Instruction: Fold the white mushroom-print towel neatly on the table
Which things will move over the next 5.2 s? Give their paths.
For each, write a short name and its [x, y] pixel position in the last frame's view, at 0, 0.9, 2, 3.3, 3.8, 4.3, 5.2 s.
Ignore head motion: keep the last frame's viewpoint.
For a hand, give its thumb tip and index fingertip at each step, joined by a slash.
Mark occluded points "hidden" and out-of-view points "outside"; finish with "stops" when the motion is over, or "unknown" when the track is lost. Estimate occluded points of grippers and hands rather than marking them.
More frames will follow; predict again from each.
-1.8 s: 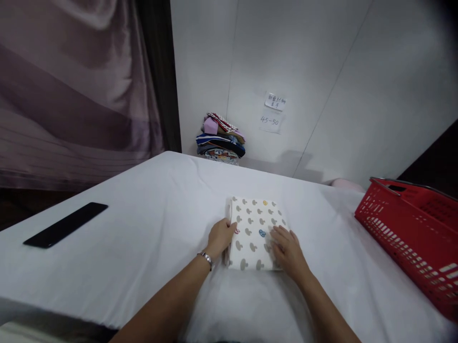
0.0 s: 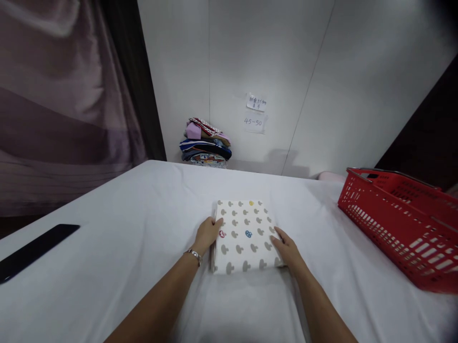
white mushroom-print towel: [246, 235] [243, 235] [247, 234] [247, 237] [246, 234] [244, 234] [236, 232]
left hand: [222, 220]/[217, 228] [221, 238]/[215, 246] [225, 212]/[224, 204] [225, 215]/[217, 214] [224, 214]/[221, 206] [220, 210]/[225, 201] [205, 254]/[220, 248]
right hand: [273, 236]/[274, 228] [270, 239]/[270, 227] [209, 267]/[211, 245] [254, 203]/[257, 199] [255, 201]/[254, 183] [267, 204]/[266, 180] [276, 256]/[266, 246]

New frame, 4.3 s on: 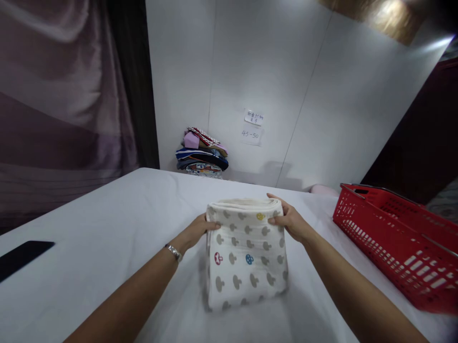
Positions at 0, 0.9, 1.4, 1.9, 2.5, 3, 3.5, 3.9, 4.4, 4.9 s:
white mushroom-print towel: [247, 252] [236, 249] stops
left hand: [221, 225]/[225, 215] [203, 276]/[219, 268] [205, 245]/[206, 246] [205, 246]/[207, 250] [206, 246]/[208, 251] [206, 246]/[208, 251] [206, 246]/[209, 250] [206, 248]/[208, 251] [205, 247]/[207, 246] [210, 232]/[209, 232]
right hand: [271, 220]/[268, 194] [278, 276]/[267, 265] [238, 248]/[233, 247] [212, 247]/[214, 251] [214, 249]/[212, 251] [215, 249]/[213, 252] [213, 252]/[212, 254] [215, 250]/[213, 250] [215, 247]/[215, 248] [216, 244]/[218, 246]

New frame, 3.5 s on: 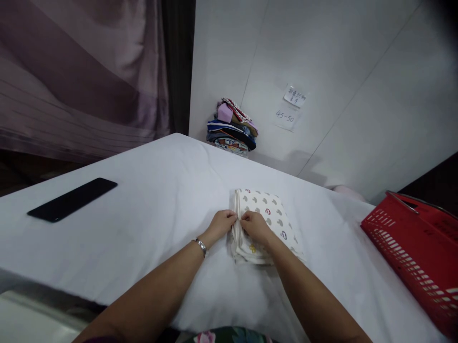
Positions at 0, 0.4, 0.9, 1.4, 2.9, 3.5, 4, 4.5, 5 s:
left hand: [237, 217]/[238, 221] [237, 218]/[238, 221] [236, 217]/[237, 216] [241, 205]/[239, 205] [236, 193]/[236, 196] [238, 194]/[234, 200] [239, 219]/[239, 221] [236, 221]/[233, 223] [238, 220]/[237, 221]
right hand: [243, 223]/[241, 224] [245, 221]/[244, 222] [246, 220]/[246, 220] [248, 217]/[249, 219] [270, 198]/[271, 196] [271, 197]/[272, 194] [240, 226]/[240, 221] [241, 229]/[239, 222] [243, 227]/[243, 222]

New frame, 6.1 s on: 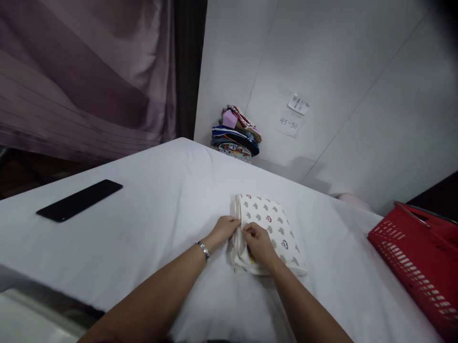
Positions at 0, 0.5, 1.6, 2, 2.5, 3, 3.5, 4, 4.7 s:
left hand: [241, 223]/[238, 229] [242, 218]/[237, 228] [238, 222]/[241, 224] [239, 220]/[235, 220] [238, 222]/[237, 225] [239, 221]/[239, 225] [234, 218]/[233, 220] [237, 221]/[237, 222] [238, 222]/[241, 221]
right hand: [245, 234]/[243, 234] [241, 236]/[238, 237] [242, 220]/[243, 223] [244, 220]/[244, 223] [244, 220]/[244, 222] [240, 217]/[242, 224] stops

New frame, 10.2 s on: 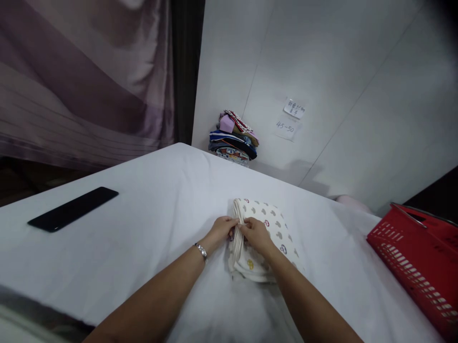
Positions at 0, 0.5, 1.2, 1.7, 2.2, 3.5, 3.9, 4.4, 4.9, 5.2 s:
right hand: [240, 225]/[241, 225] [241, 223]/[241, 227] [241, 225]/[241, 227] [241, 225]/[241, 229] [243, 223]/[243, 227] [244, 222]/[240, 221] [235, 203]/[234, 198] [235, 205]/[234, 199] [237, 199]/[234, 198] [236, 205]/[235, 199]

